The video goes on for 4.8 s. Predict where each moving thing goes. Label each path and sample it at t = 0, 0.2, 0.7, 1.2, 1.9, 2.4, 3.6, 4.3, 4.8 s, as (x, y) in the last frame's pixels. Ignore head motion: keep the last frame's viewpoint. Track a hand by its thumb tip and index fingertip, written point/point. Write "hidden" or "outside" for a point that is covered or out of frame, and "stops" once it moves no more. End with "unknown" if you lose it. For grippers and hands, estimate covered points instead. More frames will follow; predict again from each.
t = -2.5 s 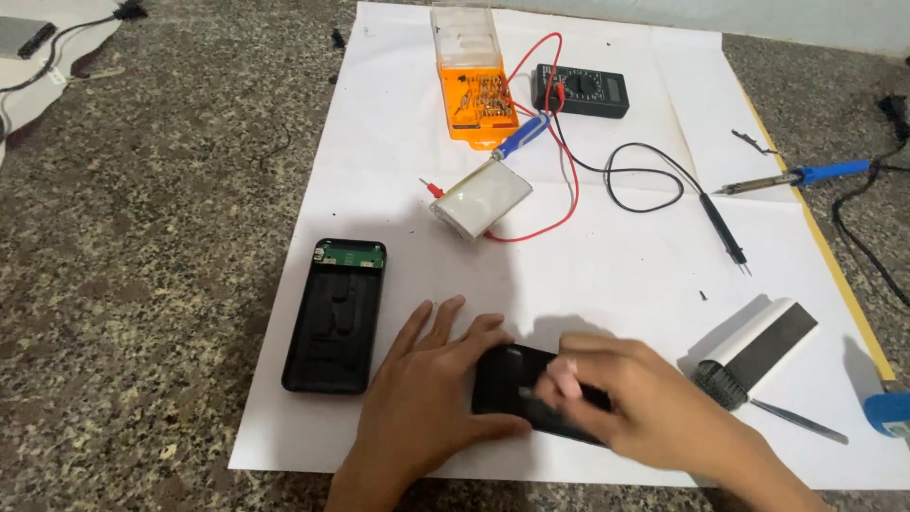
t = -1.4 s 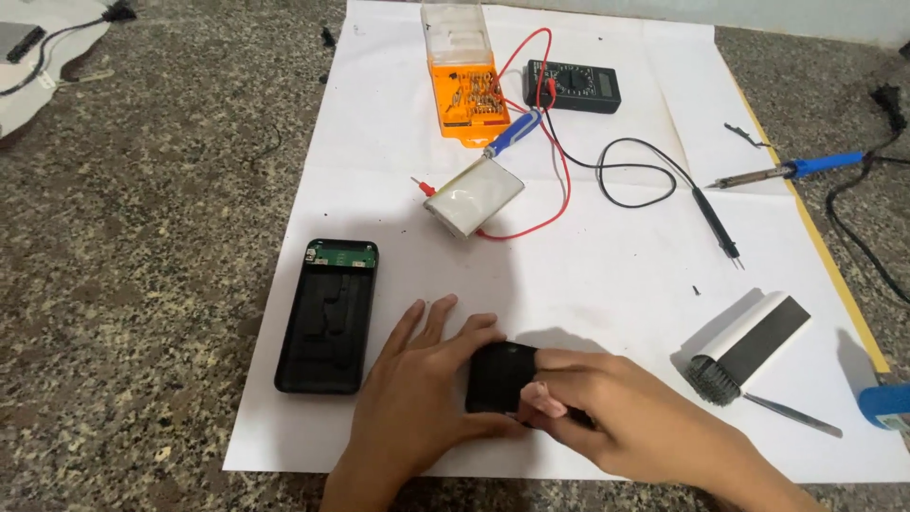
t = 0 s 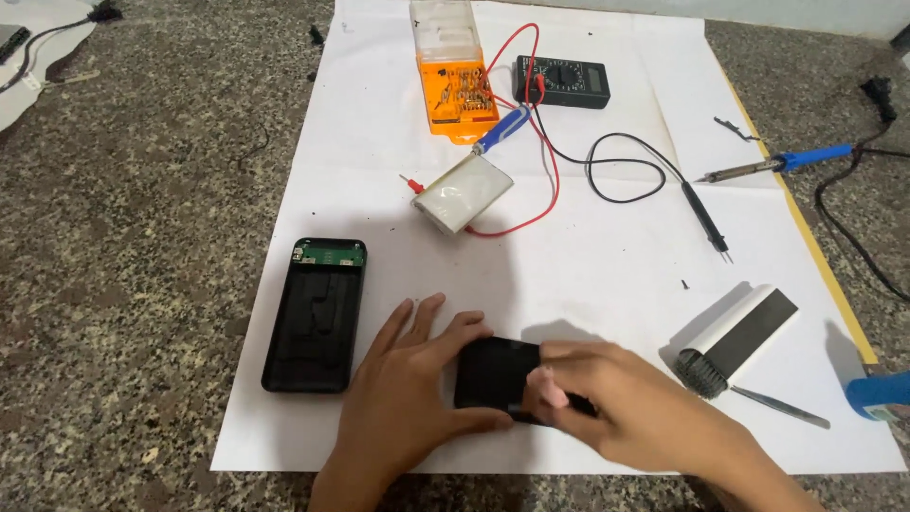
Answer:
pink-handled blade tool: (545, 390) (550, 385) (554, 380) (550, 385) (531, 380) (529, 389) (566, 358) (546, 391) (565, 365)
right hand: (537, 399)/(573, 415) (537, 402)/(573, 419) (539, 395)/(579, 403) (537, 396)/(562, 411) (518, 386)/(554, 400) (522, 401)/(558, 414) (557, 372)/(584, 384) (543, 401)/(554, 418) (547, 392)/(592, 388)

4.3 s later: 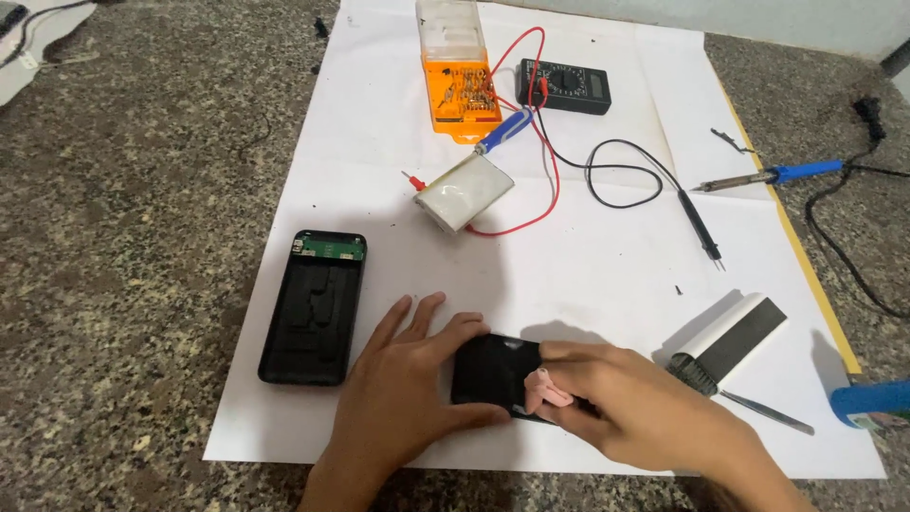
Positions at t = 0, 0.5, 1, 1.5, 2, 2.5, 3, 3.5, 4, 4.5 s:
pink-handled blade tool: (543, 391) (563, 366) (600, 349) (595, 352) (591, 361) (585, 360) (579, 350) (563, 388) (559, 405) (557, 394)
left hand: (505, 420)/(483, 330) (504, 422)/(481, 327) (512, 382)/(509, 361) (516, 389)/(509, 381) (521, 389)/(513, 384) (522, 390)/(517, 387) (526, 408)/(508, 344) (521, 425)/(507, 353) (525, 421)/(508, 350) (518, 415)/(508, 352)
right hand: (540, 401)/(550, 418) (544, 392)/(589, 389) (562, 380)/(590, 387) (556, 383)/(585, 393) (549, 388)/(581, 401) (546, 388)/(582, 401) (560, 369)/(604, 380) (552, 406)/(546, 408) (559, 415)/(578, 428) (553, 412)/(586, 419)

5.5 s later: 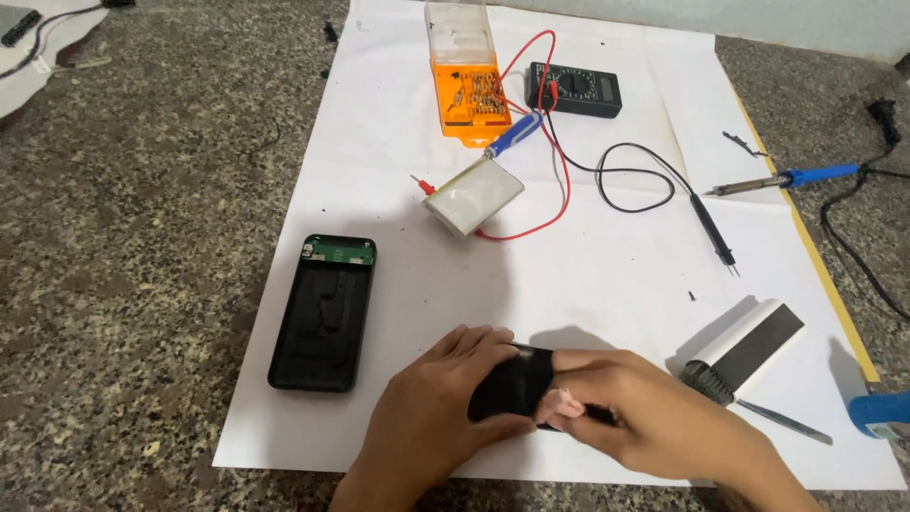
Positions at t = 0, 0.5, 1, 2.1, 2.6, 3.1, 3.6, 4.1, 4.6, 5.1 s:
pink-handled blade tool: (562, 405) (563, 390) (557, 389) (570, 385) (577, 393) (574, 391) (569, 393) (562, 395) (545, 387) (543, 365)
right hand: (548, 409)/(574, 428) (559, 399)/(564, 416) (546, 398)/(553, 416) (558, 394)/(555, 416) (563, 406)/(570, 428) (564, 405)/(579, 427) (557, 400)/(561, 422) (547, 401)/(556, 422) (537, 391)/(572, 405) (535, 364)/(523, 379)

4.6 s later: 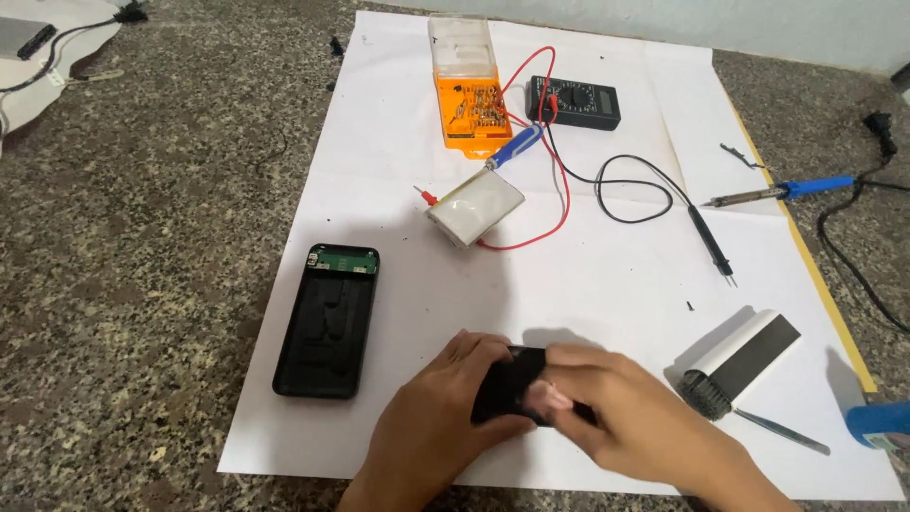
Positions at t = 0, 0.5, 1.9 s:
pink-handled blade tool: (545, 397) (542, 374) (556, 383)
left hand: (525, 423)/(509, 363) (522, 429)/(508, 360) (488, 409)/(475, 362)
right hand: (536, 401)/(571, 415) (535, 373)/(523, 389) (541, 392)/(538, 411)

